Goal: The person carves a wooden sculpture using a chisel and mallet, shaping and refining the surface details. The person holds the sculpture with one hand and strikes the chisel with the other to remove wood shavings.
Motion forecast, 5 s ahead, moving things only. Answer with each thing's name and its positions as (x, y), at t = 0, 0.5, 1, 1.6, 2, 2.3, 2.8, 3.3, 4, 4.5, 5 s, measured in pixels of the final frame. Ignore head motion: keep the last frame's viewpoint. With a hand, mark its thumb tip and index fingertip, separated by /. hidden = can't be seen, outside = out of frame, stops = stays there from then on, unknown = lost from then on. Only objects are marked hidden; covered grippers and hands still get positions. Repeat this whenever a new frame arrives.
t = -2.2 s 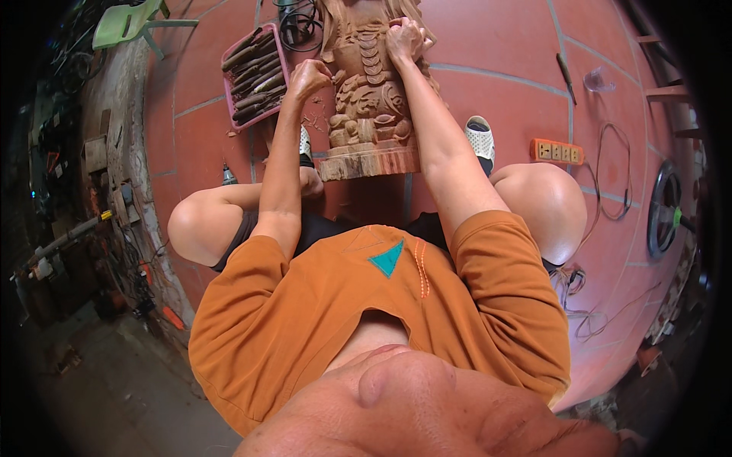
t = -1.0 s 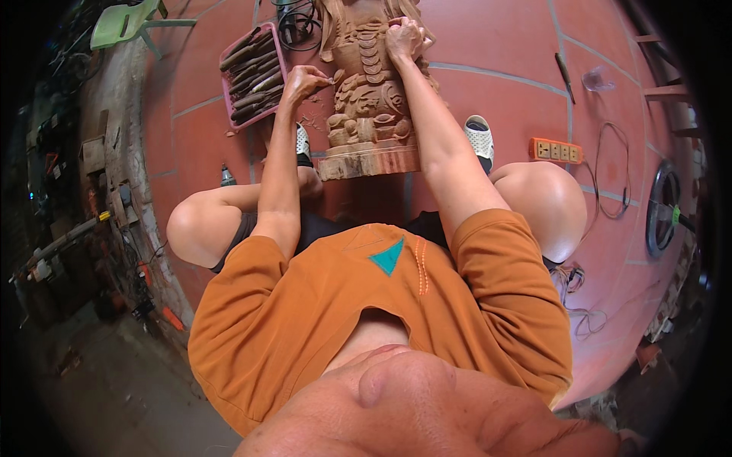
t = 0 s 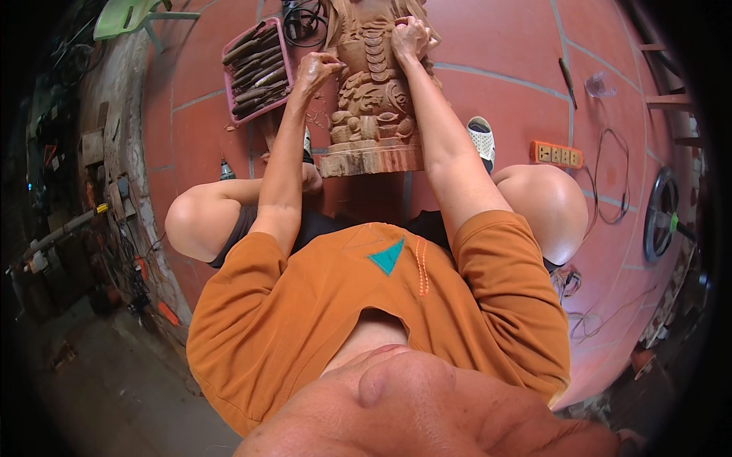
small folded piece of sandpaper: (343, 66) (338, 72) (337, 68) (342, 69) (337, 77) (338, 71) (329, 85) (342, 49) (347, 65) (341, 51) (342, 55)
left hand: (341, 65)/(339, 63) (336, 69)/(335, 69) (335, 69)/(333, 69) (337, 71)/(335, 69) (334, 79)/(332, 76) (336, 75)/(333, 72) (330, 82)/(329, 80) (337, 55)/(337, 51) (342, 66)/(342, 59) (341, 54)/(338, 46) (338, 62)/(338, 56)

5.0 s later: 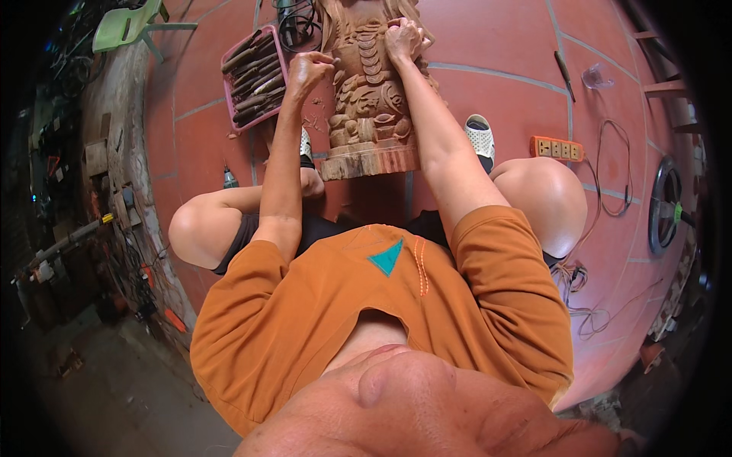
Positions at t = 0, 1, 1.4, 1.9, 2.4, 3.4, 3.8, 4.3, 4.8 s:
small folded piece of sandpaper: (336, 61) (343, 62) (335, 55) (351, 77) (352, 70) (358, 71) (356, 57) (347, 46) (352, 74)
left hand: (332, 67)/(332, 61) (340, 64)/(339, 57) (332, 62)/(333, 56) (345, 76)/(348, 69) (350, 70)/(350, 63) (348, 70)/(350, 61) (350, 63)/(351, 54) (344, 54)/(341, 46) (347, 75)/(349, 65)

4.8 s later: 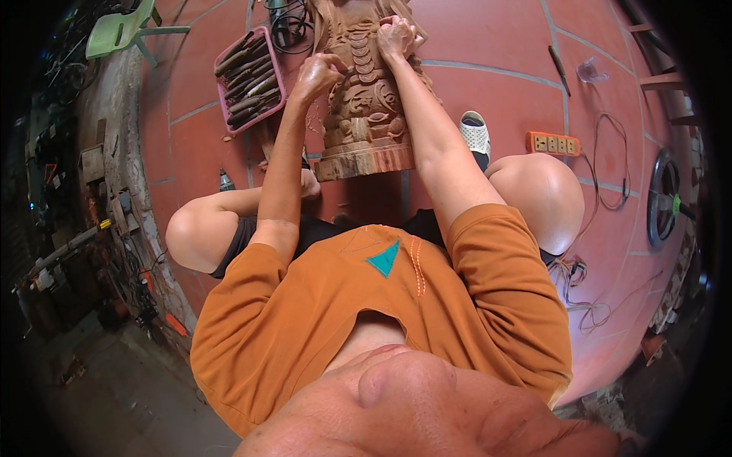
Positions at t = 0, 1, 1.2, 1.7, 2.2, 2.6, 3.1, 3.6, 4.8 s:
small folded piece of sandpaper: (345, 73) (343, 56) (343, 71) (345, 52) (329, 52) (340, 75) (342, 67) (337, 51) (322, 54)
left hand: (341, 75)/(342, 65) (340, 60)/(337, 52) (341, 73)/(340, 66) (343, 59)/(341, 51) (330, 56)/(327, 52) (336, 78)/(335, 71) (340, 70)/(339, 63) (336, 56)/(333, 51) (322, 60)/(321, 57)

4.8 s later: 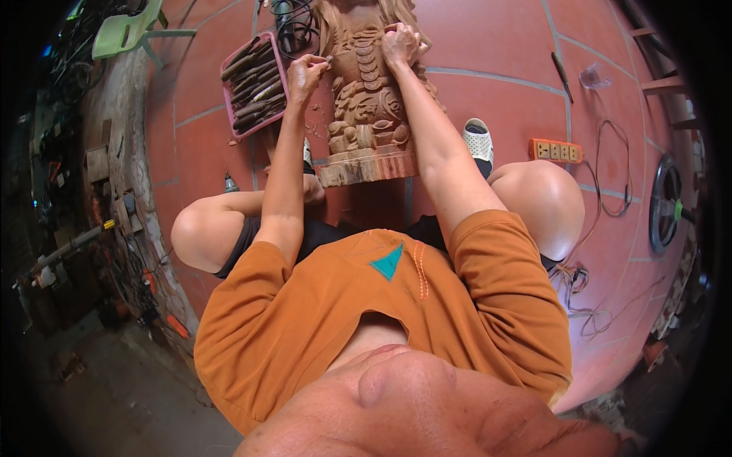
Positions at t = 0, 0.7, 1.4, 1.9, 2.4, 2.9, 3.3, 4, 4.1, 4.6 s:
small folded piece of sandpaper: (329, 59) (331, 67) (328, 63) (324, 61) (333, 77) (337, 75) (330, 62) (331, 57) (335, 60) (336, 72)
left hand: (329, 66)/(329, 63) (331, 68)/(329, 67) (325, 67)/(326, 61) (320, 63)/(320, 61) (326, 79)/(331, 77) (332, 80)/(338, 76) (327, 68)/(331, 63) (327, 66)/(331, 59) (329, 67)/(333, 59) (329, 75)/(334, 71)

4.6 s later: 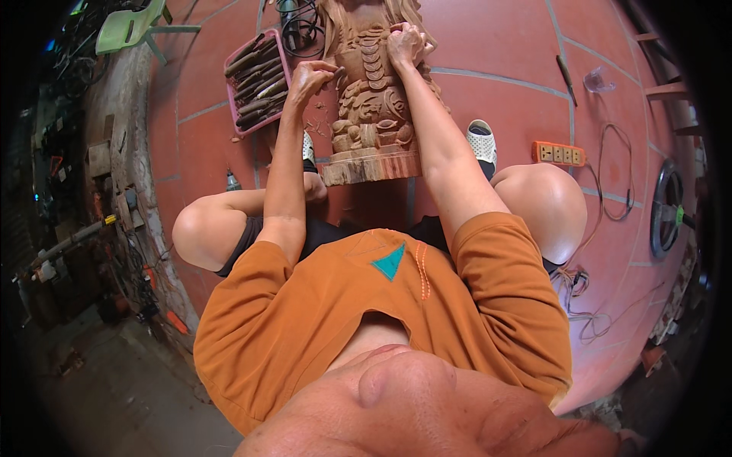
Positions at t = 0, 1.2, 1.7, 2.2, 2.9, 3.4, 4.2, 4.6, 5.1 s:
small folded piece of sandpaper: (339, 71) (340, 64) (342, 60) (336, 63) (334, 54) (331, 55) (337, 58) (346, 63) (335, 56)
left hand: (331, 74)/(336, 69) (333, 70)/(336, 64) (336, 63)/(339, 58) (327, 68)/(332, 62) (330, 60)/(331, 55) (325, 62)/(329, 57) (334, 61)/(332, 55) (342, 68)/(344, 61) (328, 62)/(329, 57)

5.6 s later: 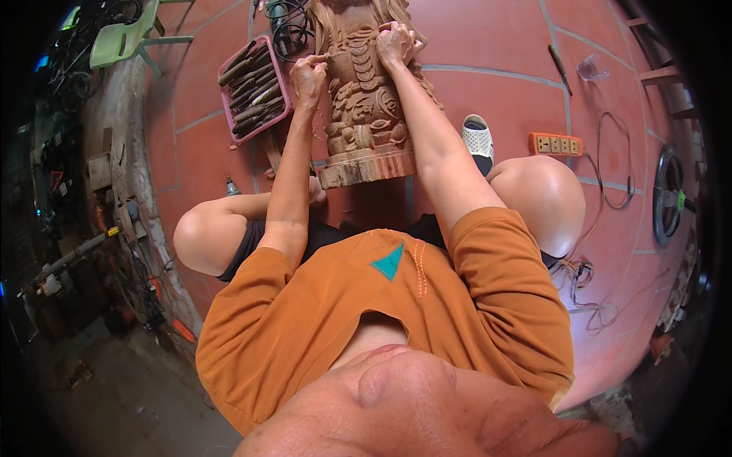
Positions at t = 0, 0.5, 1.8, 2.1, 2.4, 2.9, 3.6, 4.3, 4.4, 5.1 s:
small folded piece of sandpaper: (328, 57) (331, 59) (329, 64) (349, 57) (341, 58) (348, 57) (344, 64) (349, 78) (344, 73) (327, 73)
left hand: (324, 63)/(324, 56) (326, 65)/(325, 56) (327, 68)/(325, 60) (343, 62)/(344, 54) (337, 64)/(337, 55) (345, 63)/(346, 55) (339, 69)/(337, 58) (343, 81)/(346, 73) (337, 79)/(340, 72) (322, 79)/(325, 73)

